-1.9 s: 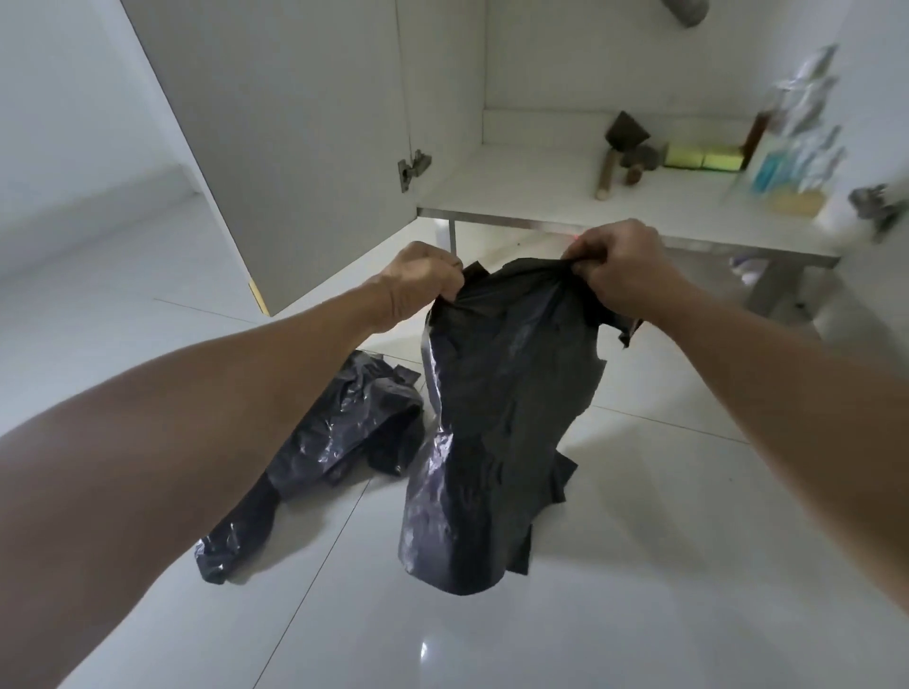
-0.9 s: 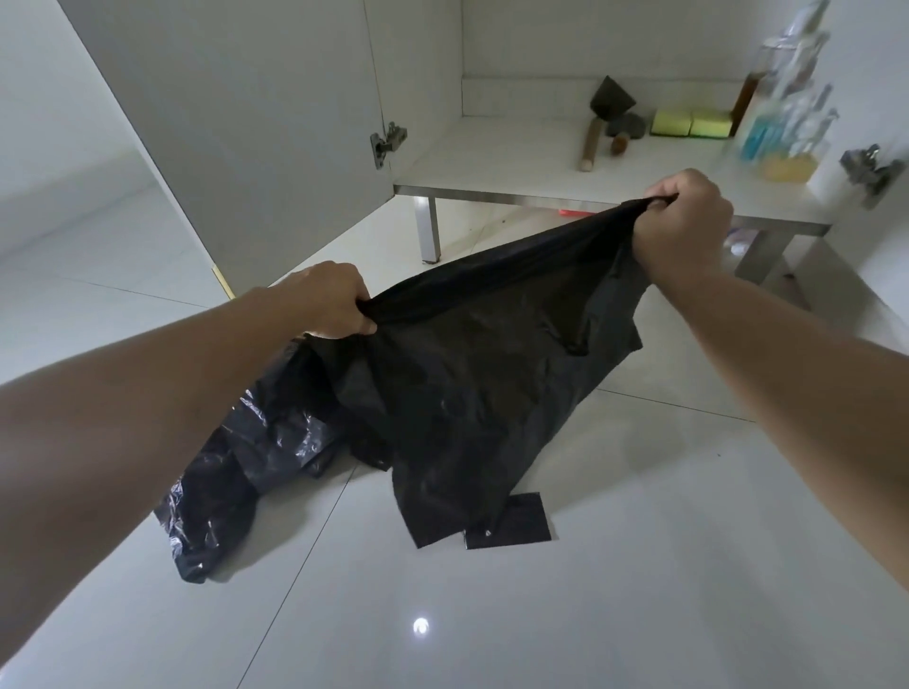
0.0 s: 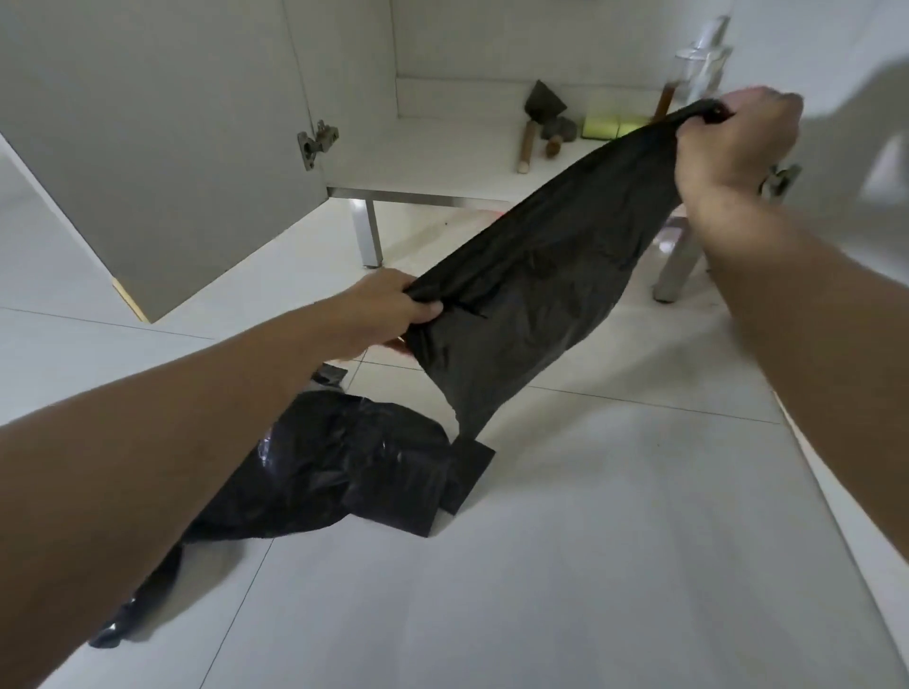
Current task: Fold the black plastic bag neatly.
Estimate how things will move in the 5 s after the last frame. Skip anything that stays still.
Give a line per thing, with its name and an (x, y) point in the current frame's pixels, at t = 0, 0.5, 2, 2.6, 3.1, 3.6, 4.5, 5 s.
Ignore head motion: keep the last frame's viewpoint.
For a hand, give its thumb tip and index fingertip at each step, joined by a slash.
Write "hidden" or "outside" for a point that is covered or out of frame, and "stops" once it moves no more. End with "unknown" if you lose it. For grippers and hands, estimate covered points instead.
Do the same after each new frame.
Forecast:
black plastic bag: (547, 270) (631, 361) (635, 444) (677, 477) (675, 503) stops
black plastic bag: (320, 462) (320, 462) (320, 462) (320, 462) (343, 467) (332, 475) (501, 332) (685, 221)
left hand: (443, 306)/(445, 310) (481, 418)/(494, 423) (566, 566)/(547, 469) (526, 536)/(521, 457) (372, 438)/(361, 407) (347, 413)/(355, 364) (500, 441)/(459, 335) (536, 270)/(538, 279)
right hand: (695, 113)/(702, 111) (568, 287)/(568, 223) (617, 455)/(630, 417) (617, 461)/(629, 416) (473, 437)/(485, 427) (412, 401)/(410, 401) (571, 228)/(560, 238) (769, 128)/(765, 130)

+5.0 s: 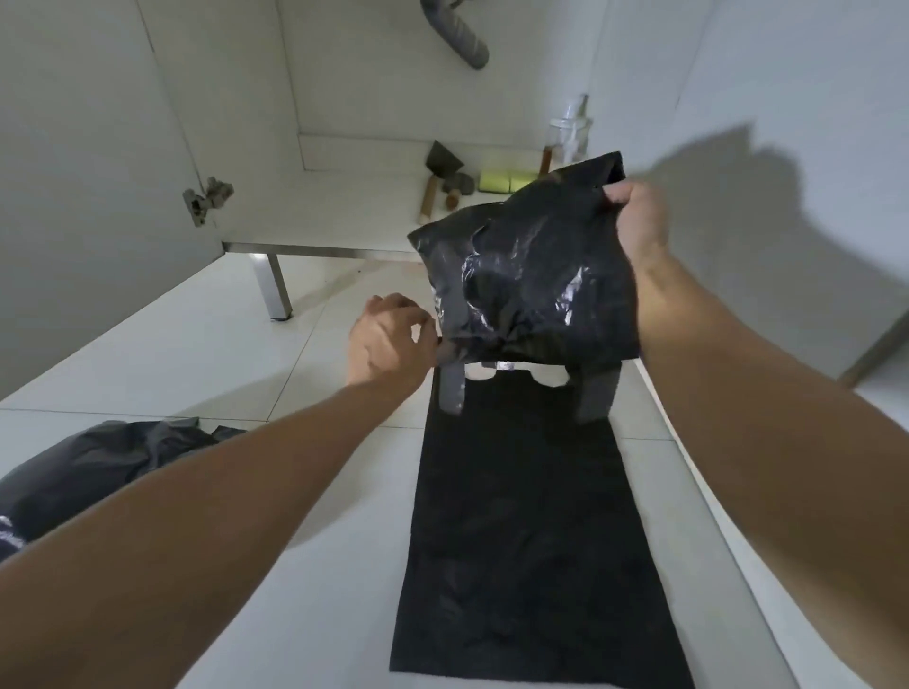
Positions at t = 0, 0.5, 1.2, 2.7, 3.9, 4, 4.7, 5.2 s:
black plastic bag: (533, 277) (537, 410) (548, 386) (534, 426) (523, 456) (520, 457) (522, 482) (528, 503)
left hand: (422, 322)/(427, 330) (484, 435)/(466, 471) (606, 501)/(540, 407) (452, 411)/(441, 424) (428, 485)/(403, 466) (428, 490)/(404, 471) (435, 547)/(410, 516) (419, 585)/(407, 551)
right hand: (598, 195)/(592, 198) (633, 383)/(616, 378) (595, 351)/(591, 349) (625, 399)/(620, 395) (615, 456)/(640, 436) (619, 462)/(642, 441) (640, 561)/(645, 524) (660, 614)/(659, 553)

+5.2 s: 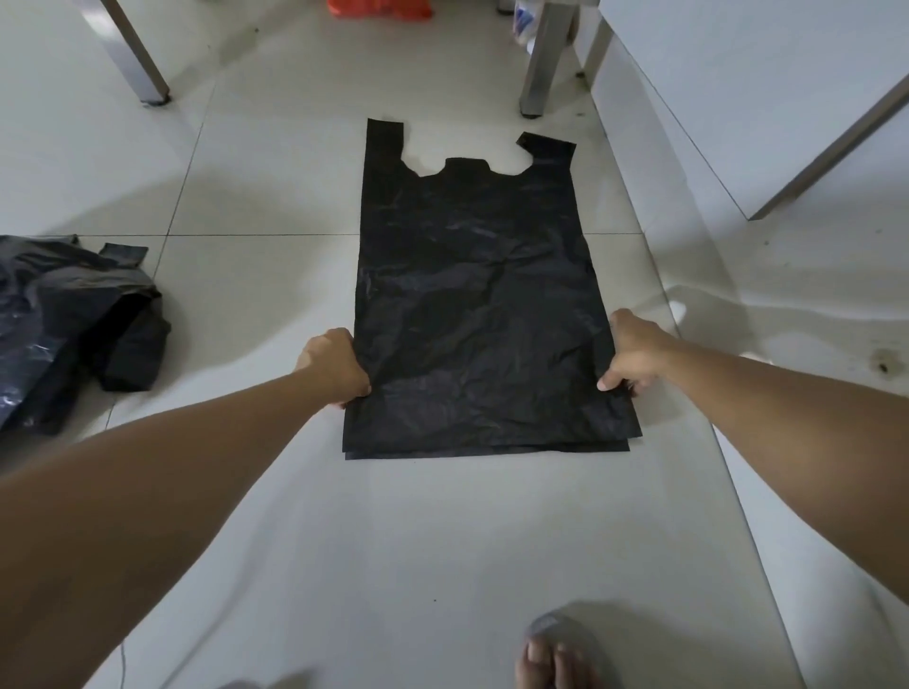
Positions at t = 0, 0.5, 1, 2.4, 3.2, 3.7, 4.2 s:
black plastic bag: (480, 305) (481, 310) (481, 312) (456, 288) stops
black plastic bag: (60, 305) (60, 305) (60, 305) (60, 305) outside outside outside
left hand: (366, 388)/(352, 359) (391, 388)/(375, 327) (410, 444)/(410, 348) (347, 403)/(338, 319) (2, 470)/outside outside outside
right hand: (603, 392)/(609, 342) (599, 400)/(603, 330) (547, 428)/(535, 325) (453, 373)/(441, 277) (95, 332)/(65, 313) (54, 236)/(28, 246) outside

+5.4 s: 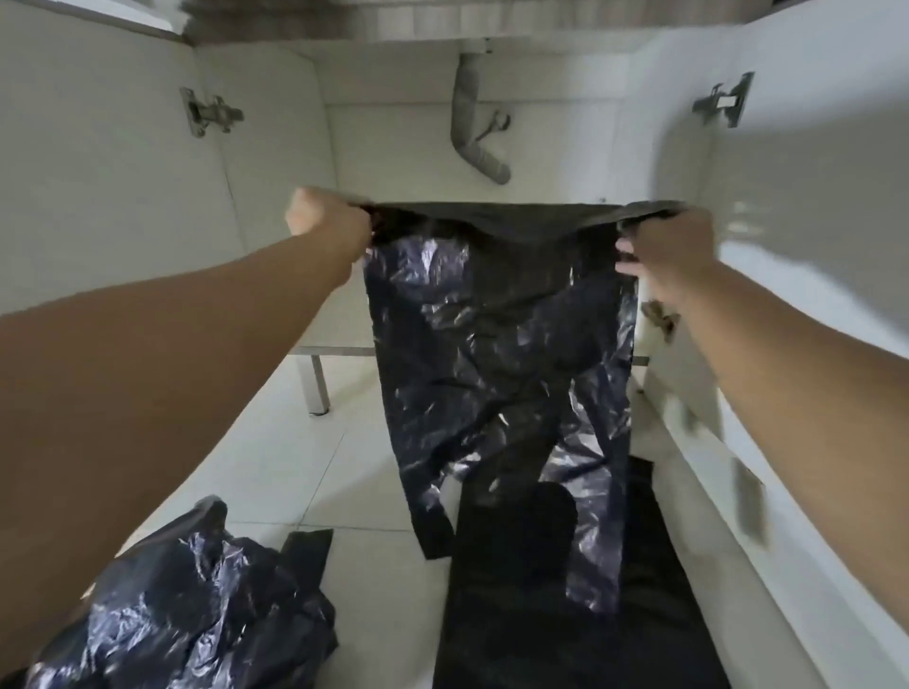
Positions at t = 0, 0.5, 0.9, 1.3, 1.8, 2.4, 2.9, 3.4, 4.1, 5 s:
black plastic bag: (504, 355) (582, 378) (566, 525) (574, 601) (578, 644) (583, 665) (580, 663) (576, 668) (579, 661) (565, 608)
left hand: (363, 222)/(364, 211) (438, 383)/(451, 363) (443, 598)/(460, 581) (450, 670)/(480, 652) outside outside outside outside outside/(523, 633) (538, 600)/(507, 545)
right hand: (628, 231)/(625, 225) (736, 342)/(737, 330) (727, 599)/(724, 596) (722, 662)/(734, 688) outside outside outside/(637, 684) outside outside/(569, 615) (572, 524)/(580, 500)

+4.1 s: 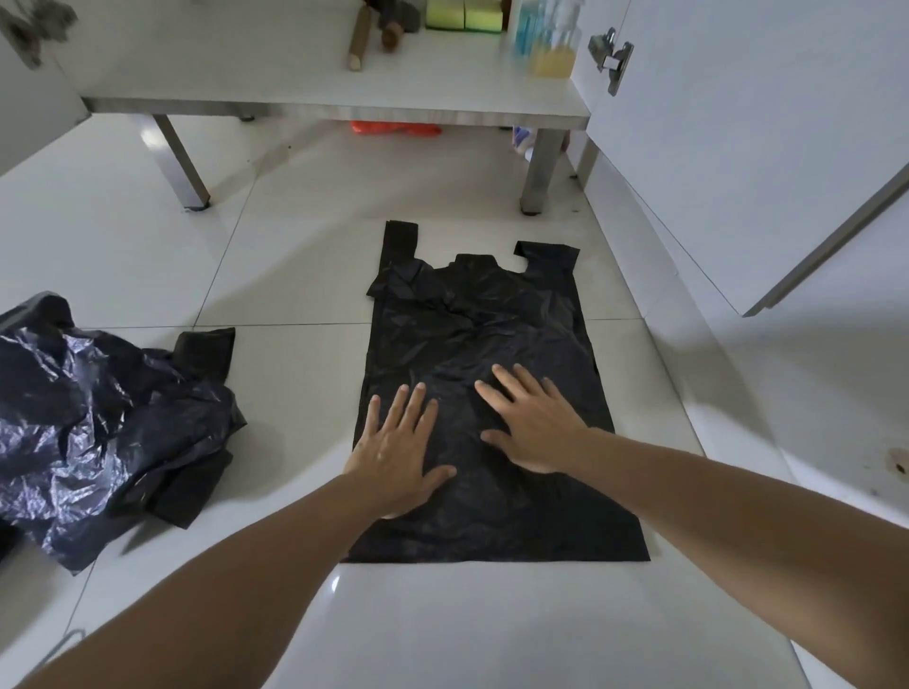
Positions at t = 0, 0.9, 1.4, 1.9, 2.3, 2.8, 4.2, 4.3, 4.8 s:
black plastic bag: (483, 405) (470, 339) (454, 310) (448, 285) (466, 316) (475, 323) (488, 325) (484, 320) (482, 360)
left hand: (457, 460)/(435, 392) (452, 368)/(424, 327) (451, 371)/(424, 333) (450, 372)/(421, 335) (449, 371)/(420, 335) (448, 372)/(421, 336) (447, 370)/(421, 334) (446, 365)/(422, 331) (449, 359)/(423, 321)
right hand: (482, 430)/(479, 375) (489, 303)/(499, 282) (410, 264)/(408, 255) (391, 220)/(402, 214) (434, 206)/(443, 196) (507, 272)/(517, 251) (525, 277)/(547, 260) (524, 275)/(550, 256) (509, 361)/(532, 331)

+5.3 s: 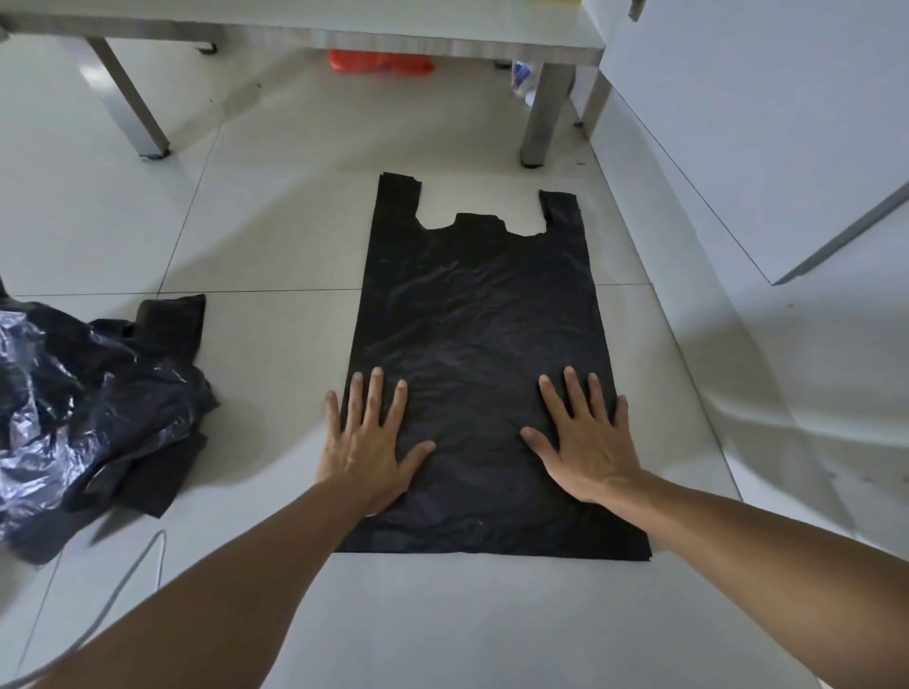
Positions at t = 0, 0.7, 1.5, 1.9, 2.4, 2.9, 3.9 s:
black plastic bag: (480, 376) (405, 409) stops
black plastic bag: (85, 412) (85, 412) (152, 402) (131, 379) (172, 228) (27, 186) (420, 159)
left hand: (431, 436)/(400, 376) (338, 378)/(311, 317) (49, 395)/outside (59, 378)/outside outside unknown
right hand: (524, 425)/(545, 375) (413, 320)/(440, 290) (138, 361)/(128, 363) (114, 317)/(109, 316) (15, 1)/(115, 111) (185, 26)/outside outside/(572, 32)

